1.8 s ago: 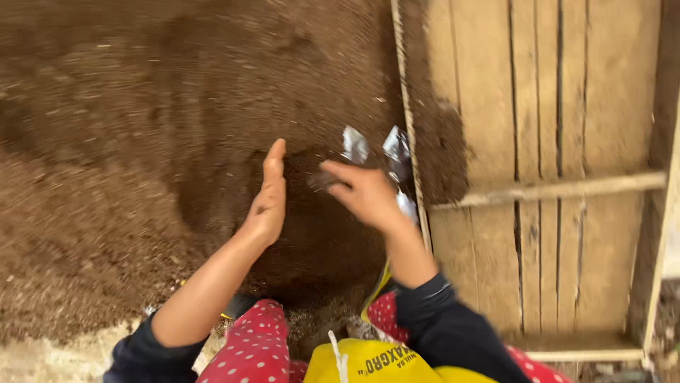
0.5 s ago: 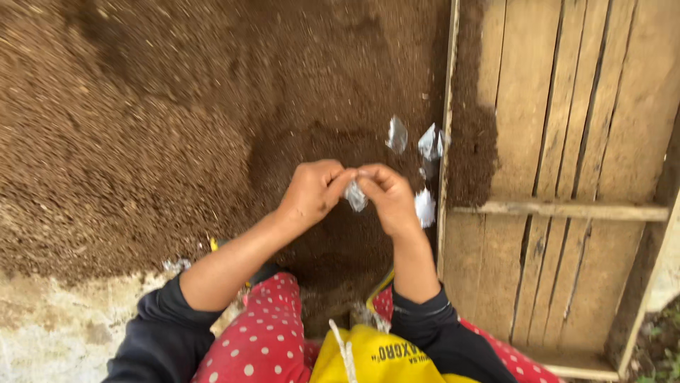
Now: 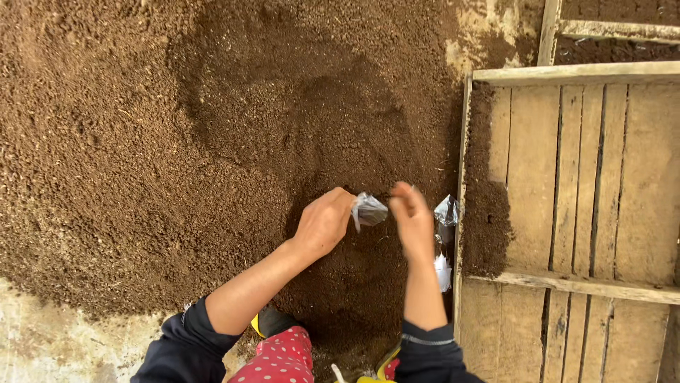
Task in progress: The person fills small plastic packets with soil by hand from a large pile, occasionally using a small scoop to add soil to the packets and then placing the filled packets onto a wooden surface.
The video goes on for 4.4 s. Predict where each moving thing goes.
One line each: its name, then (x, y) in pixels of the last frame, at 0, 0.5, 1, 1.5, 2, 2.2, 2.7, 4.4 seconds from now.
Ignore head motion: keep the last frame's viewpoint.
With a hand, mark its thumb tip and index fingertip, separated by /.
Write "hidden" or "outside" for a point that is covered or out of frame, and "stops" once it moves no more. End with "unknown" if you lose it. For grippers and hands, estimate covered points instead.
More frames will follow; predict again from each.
small clear plastic packet: (369, 211) (377, 228) (362, 207) (353, 216) (354, 218) (353, 218) (353, 218) (341, 192)
left hand: (353, 207)/(356, 207) (372, 226)/(369, 232) (359, 221)/(361, 214) (355, 230)/(358, 222) (357, 230)/(359, 222) (357, 231)/(359, 223) (357, 232)/(360, 223) (321, 199)/(325, 198)
right hand: (393, 202)/(399, 188) (378, 219)/(370, 213) (422, 226)/(424, 217) (387, 225)/(388, 212) (383, 225)/(385, 212) (382, 224)/(384, 213) (386, 233)/(390, 220) (346, 180)/(342, 162)

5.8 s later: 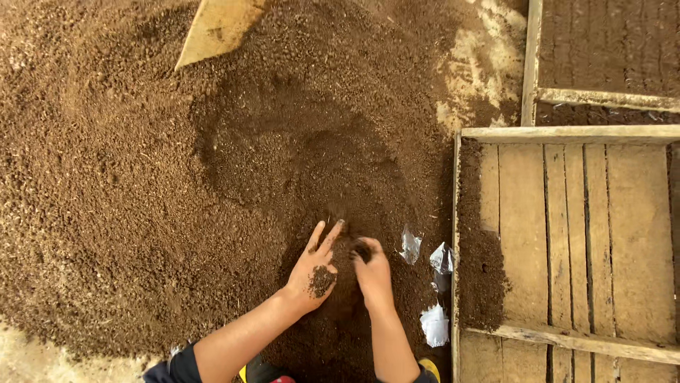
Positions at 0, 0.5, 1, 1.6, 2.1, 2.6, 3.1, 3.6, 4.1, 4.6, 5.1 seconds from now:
small clear plastic packet: (342, 247) (349, 248) (343, 253) (337, 257) (381, 255) (483, 219) hidden hidden hidden hidden hidden
small clear plastic packet: (410, 246) (410, 246) (410, 246) (410, 246) (410, 246) (410, 246) (414, 242) (374, 274) (384, 325) (402, 321) (400, 337)
left hand: (350, 266)/(358, 241) (338, 270)/(345, 256) (341, 267)/(345, 260) (337, 226)/(348, 232) (361, 232)/(351, 212) (365, 254)/(360, 237) (393, 284)/(397, 253) (376, 274)/(362, 278) (389, 316)/(380, 313) (410, 335)/(421, 320) (403, 353)/(398, 353)
right hand: (352, 246)/(352, 239) (370, 254)/(356, 244) (369, 251)/(357, 256) (344, 257)/(345, 245) (379, 261)/(381, 225) (492, 229)/(486, 221) (411, 235)/(415, 232) (390, 288)/(391, 264) (403, 322)/(398, 307) (398, 322)/(394, 309) (402, 324)/(399, 313)

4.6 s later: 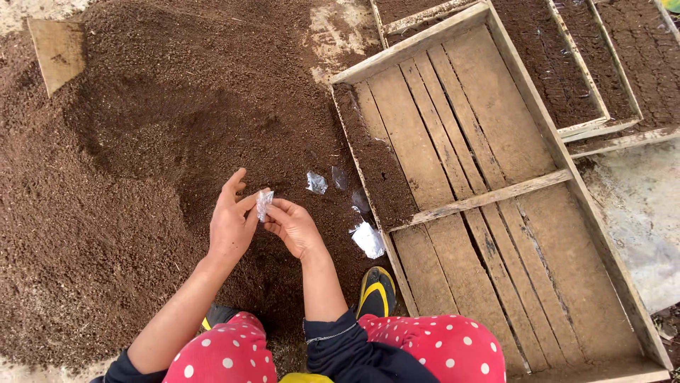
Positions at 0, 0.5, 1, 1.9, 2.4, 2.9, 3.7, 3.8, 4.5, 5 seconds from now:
small clear plastic packet: (263, 204) (269, 218) (267, 223) (269, 229) (237, 199) (244, 204) (242, 204) (242, 204) (243, 206) (247, 198)
left hand: (258, 203)/(264, 191) (263, 220)/(263, 223) (263, 228)/(272, 224) (271, 234)/(280, 234) (259, 221)/(252, 201) (261, 226)/(253, 202) (256, 225)/(252, 201) stops
right hand: (264, 208)/(263, 202) (267, 208)/(266, 203) (263, 211)/(262, 206) (264, 220)/(263, 213) (285, 233)/(303, 226) (291, 237)/(301, 226) (298, 222)/(303, 206) stops

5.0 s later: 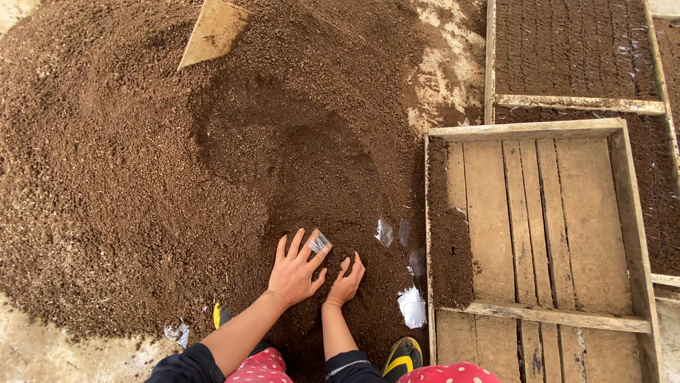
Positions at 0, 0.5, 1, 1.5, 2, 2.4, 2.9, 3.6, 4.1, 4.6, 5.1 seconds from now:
small clear plastic packet: (323, 236) (327, 228) (317, 216) (310, 218) (304, 221) (298, 223) (315, 224) (317, 226) (316, 223) (311, 207) (314, 211)
right hand: (349, 259)/(358, 251) (353, 249)/(362, 240) (367, 210)/(367, 205) (340, 187)/(335, 190) (311, 163)/(315, 160) (318, 201)/(324, 191) (342, 231)/(345, 217) (344, 227)/(349, 214) (330, 226)/(331, 213) (318, 213)/(318, 205) (315, 224)/(321, 207)

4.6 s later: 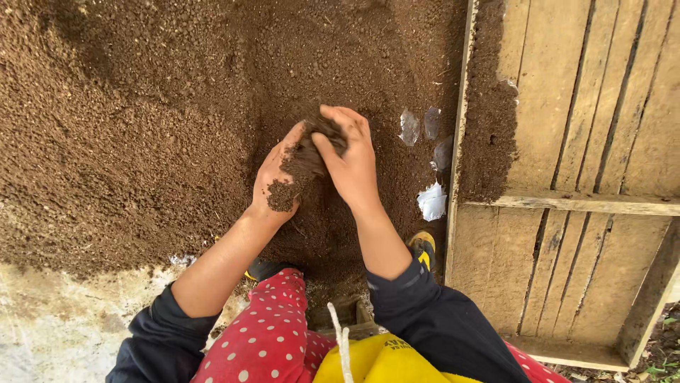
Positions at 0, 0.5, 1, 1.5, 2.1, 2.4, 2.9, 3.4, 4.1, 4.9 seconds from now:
small clear plastic packet: (311, 133) (316, 136) (527, 55) hidden hidden hidden hidden hidden hidden hidden
small clear plastic packet: (409, 127) (409, 127) (409, 127) (409, 127) (363, 184) (357, 165) (343, 173) hidden hidden (329, 157)
left hand: (306, 143)/(316, 127) (298, 120)/(315, 109) (319, 140)/(329, 124) (316, 157)/(338, 147) (357, 188)/(347, 193) (340, 177)/(346, 167) (329, 178)/(322, 187) (311, 156)/(309, 163) (306, 172)/(309, 164) (315, 167)/(321, 159)
right hand: (321, 132)/(318, 118) (322, 163)/(326, 131) (523, 64)/(523, 50) (469, 92)/(475, 72) (370, 181)/(362, 181) (348, 173)/(339, 154) (374, 179)/(380, 164) (386, 105)/(384, 91) (362, 47)/(347, 42) (320, 71)/(337, 58)

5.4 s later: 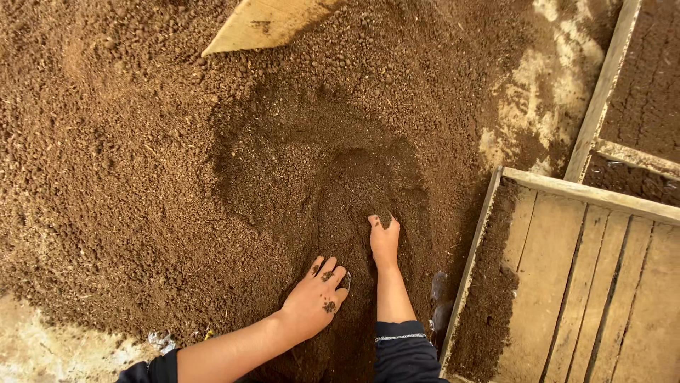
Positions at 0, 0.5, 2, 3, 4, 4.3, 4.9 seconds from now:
left hand: (335, 297)/(343, 290) (334, 297)/(342, 290) (339, 297)/(340, 292) (338, 299)/(338, 294) (339, 297)/(338, 292) (337, 300)/(338, 295) (336, 305)/(316, 302)
right hand: (373, 215)/(379, 214) (378, 215)/(380, 221) (384, 205)/(375, 220) (386, 207)/(374, 224) (382, 208)/(370, 223) (379, 221)/(366, 219) (370, 251)/(360, 238)

